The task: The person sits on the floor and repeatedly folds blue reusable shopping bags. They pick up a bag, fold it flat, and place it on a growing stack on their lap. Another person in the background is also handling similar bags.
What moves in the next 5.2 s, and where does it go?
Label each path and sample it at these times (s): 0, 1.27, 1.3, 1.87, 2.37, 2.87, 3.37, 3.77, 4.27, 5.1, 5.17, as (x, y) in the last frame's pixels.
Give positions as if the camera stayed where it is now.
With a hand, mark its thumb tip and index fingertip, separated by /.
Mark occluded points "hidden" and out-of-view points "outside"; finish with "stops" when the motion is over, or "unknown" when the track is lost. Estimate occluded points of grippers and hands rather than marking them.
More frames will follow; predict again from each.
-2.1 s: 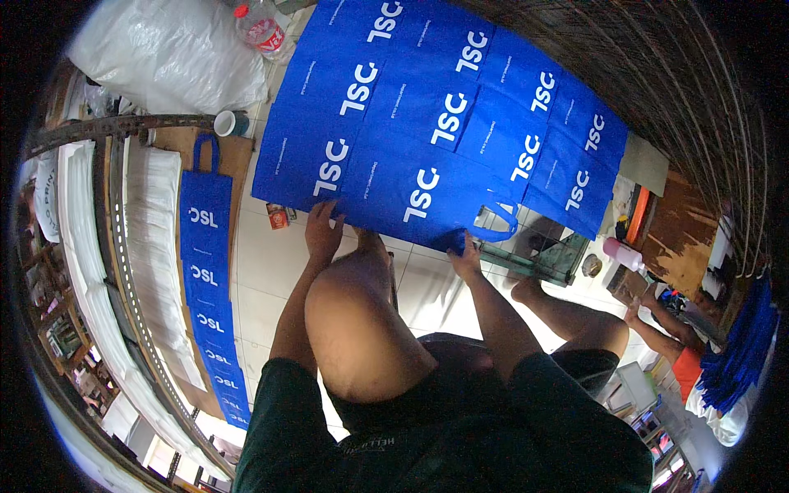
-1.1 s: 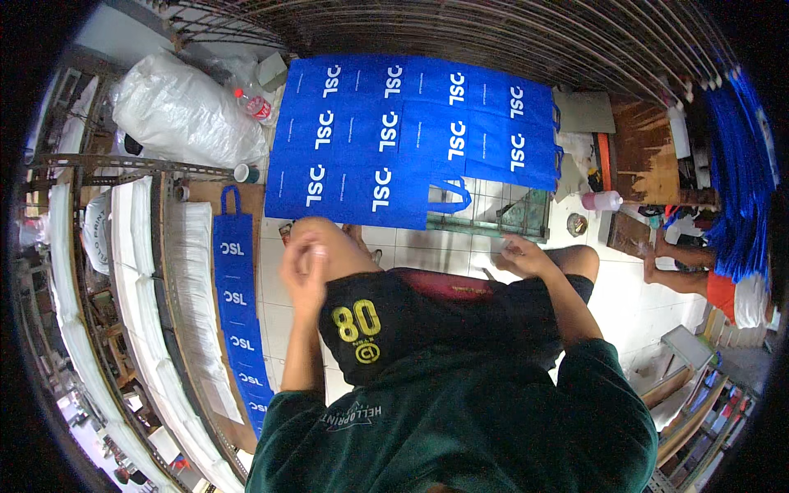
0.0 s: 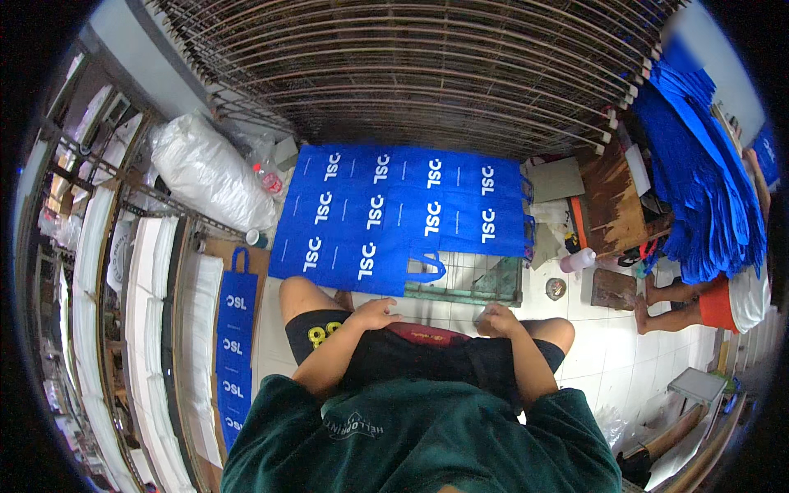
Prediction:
blue printed tote bag: hidden hidden hidden (760, 175) (727, 151) (676, 172) (439, 270) (425, 275) (428, 279) stops
left hand: (401, 319)/(394, 304) (379, 304)/(375, 291) (379, 304)/(375, 291) (370, 305)/(367, 294) (371, 304)/(366, 295) (483, 275)/(508, 295) (383, 279)/(389, 268) (383, 282)/(376, 272) (382, 290)/(377, 284) stops
right hand: (481, 315)/(483, 310) (526, 281)/(529, 257) (542, 278)/(544, 251) (772, 232)/(761, 229) (761, 199)/(759, 198) (743, 280)/(735, 251) (508, 276)/(505, 263) (475, 295)/(481, 282) (472, 306)/(476, 304) stops

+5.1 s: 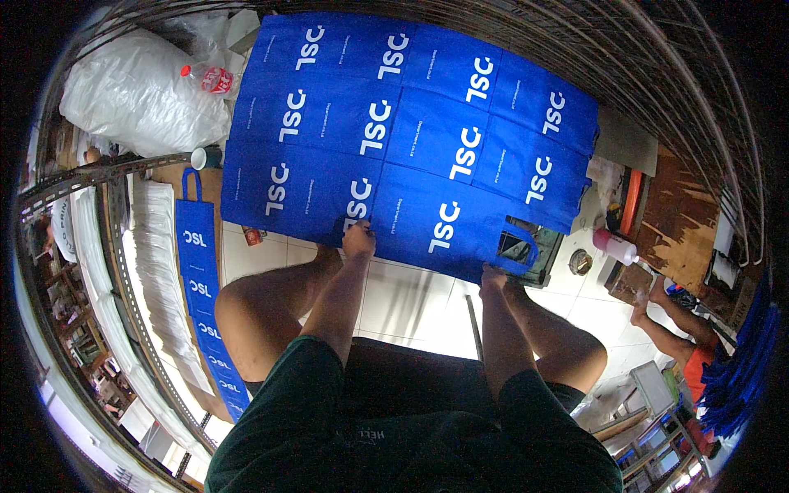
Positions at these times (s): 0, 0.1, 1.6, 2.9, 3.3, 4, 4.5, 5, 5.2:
blue printed tote bag: hidden hidden hidden hidden hidden hidden hidden (555, 372) (547, 309)
left hand: (371, 234)/(366, 227) (370, 234)/(366, 227) (369, 240)/(354, 228) (391, 304)/(389, 283) (374, 297)/(369, 280) (371, 310)/(365, 293) (531, 426)/(539, 401) (459, 348)/(464, 320) (473, 290)/(477, 266)
right hand: (484, 263)/(490, 263) (483, 263)/(490, 263) (491, 262)/(503, 260) (665, 378)/(676, 363) unknown

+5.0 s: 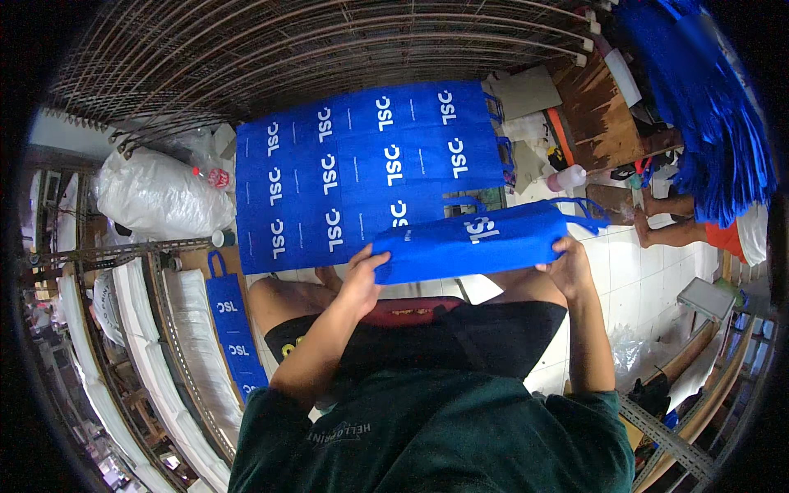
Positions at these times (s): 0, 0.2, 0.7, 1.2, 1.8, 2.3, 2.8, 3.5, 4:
blue printed tote bag: (473, 242) (477, 224) (462, 219) stops
left hand: (388, 253)/(392, 240) (415, 237)/(416, 225) (420, 249)/(407, 228) (414, 250)/(406, 232) (392, 258)/(386, 241) (394, 260)/(389, 243) (263, 93)/(287, 72) (347, 237)/(357, 234) (361, 241)/(374, 249)
right hand: (555, 244)/(547, 226) (542, 219)/(538, 212) (512, 243)/(521, 231) (506, 230)/(507, 228) (509, 237)/(509, 233) (508, 247)/(514, 238) (520, 220)/(537, 217) (605, 246)/(617, 244) (654, 246)/(668, 233)

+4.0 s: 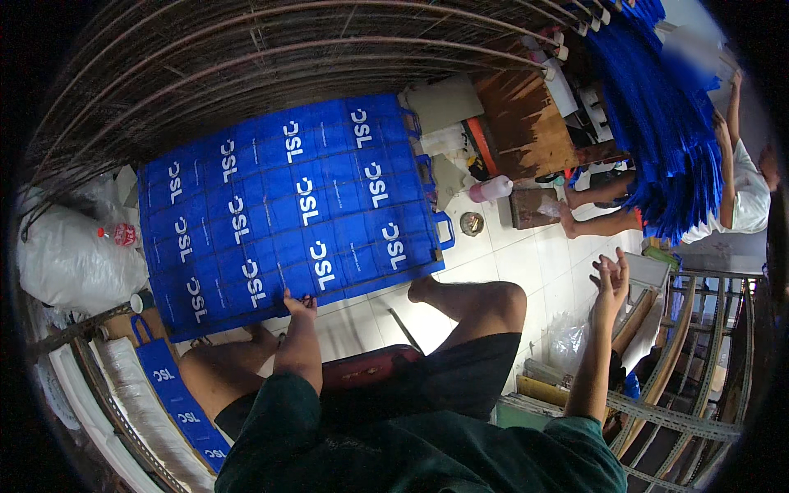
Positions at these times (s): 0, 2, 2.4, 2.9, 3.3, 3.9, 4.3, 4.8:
wire drying rack tray: (286, 212) (268, 213) stops
blue printed tote bag: hidden outside (217, 468) (220, 307) (173, 239) (162, 182) (175, 181) (179, 177)
left hand: (284, 287)/(299, 294) (283, 421)/(361, 365) (225, 382)/(214, 358) (258, 331)/(240, 322) (193, 418)/(147, 377) (132, 356)/(131, 350) (130, 348)/(127, 339) (137, 343)/(129, 334)
right hand: (605, 265)/(617, 249) (609, 400)/(634, 226) (415, 457)/(343, 289) (288, 248)/(291, 226) (174, 235)/(169, 208) (203, 182)/(208, 172) (219, 171)/(227, 166) (225, 172)/(234, 167)

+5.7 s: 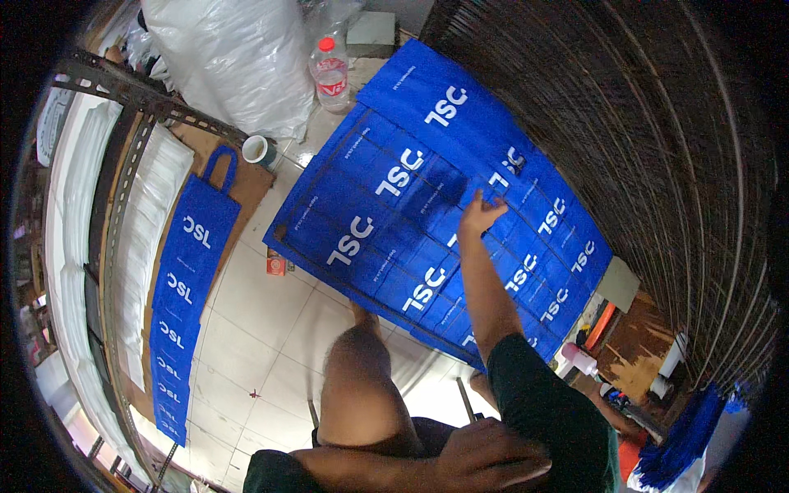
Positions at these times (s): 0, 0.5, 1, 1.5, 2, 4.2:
left hand: (541, 475)/(543, 464) (552, 422)/(565, 400) (511, 480)/(533, 455) (455, 428)/(455, 417) (438, 420)/(446, 405) (659, 489)/(645, 463)
right hand: (483, 194)/(498, 201) (489, 348)/(498, 337) (534, 412)/(541, 404) (529, 405)/(535, 396) (532, 412)/(538, 404) unknown

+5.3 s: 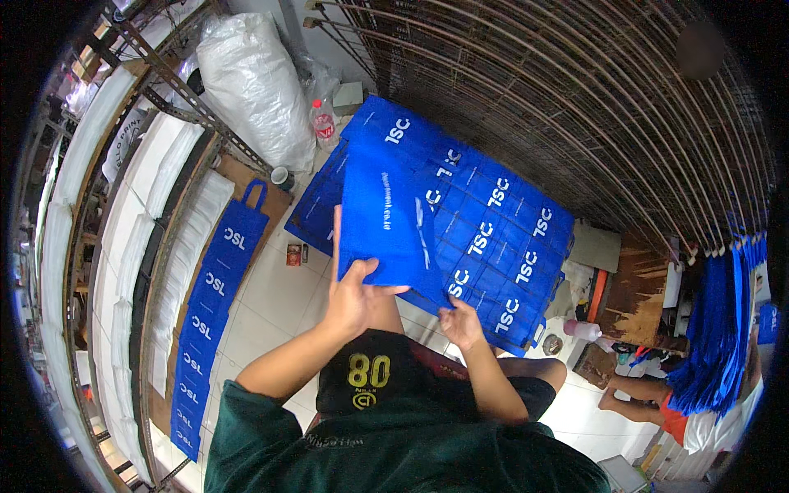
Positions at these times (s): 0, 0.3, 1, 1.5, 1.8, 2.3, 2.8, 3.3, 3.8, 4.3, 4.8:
blue printed tote bag: (392, 228) (404, 235) (449, 163) (440, 158) stops
left hand: (370, 265)/(351, 222) (366, 226)/(359, 202) (372, 229)/(360, 208) (380, 260)/(375, 241) (379, 261)/(375, 242) (377, 260)/(375, 241) (375, 255)/(373, 239) (372, 255)/(371, 243) (401, 284)/(396, 264) (431, 330)/(429, 305) (434, 330)/(430, 305)
right hand: (459, 297)/(446, 298) (475, 294)/(477, 287) (487, 215)/(493, 207) (482, 202)/(492, 195) (481, 201)/(490, 196) (491, 196)/(492, 199) (482, 234)/(500, 233) (489, 318)/(497, 303) (494, 342)/(501, 331) (483, 334)/(490, 322) (509, 339)/(516, 327)

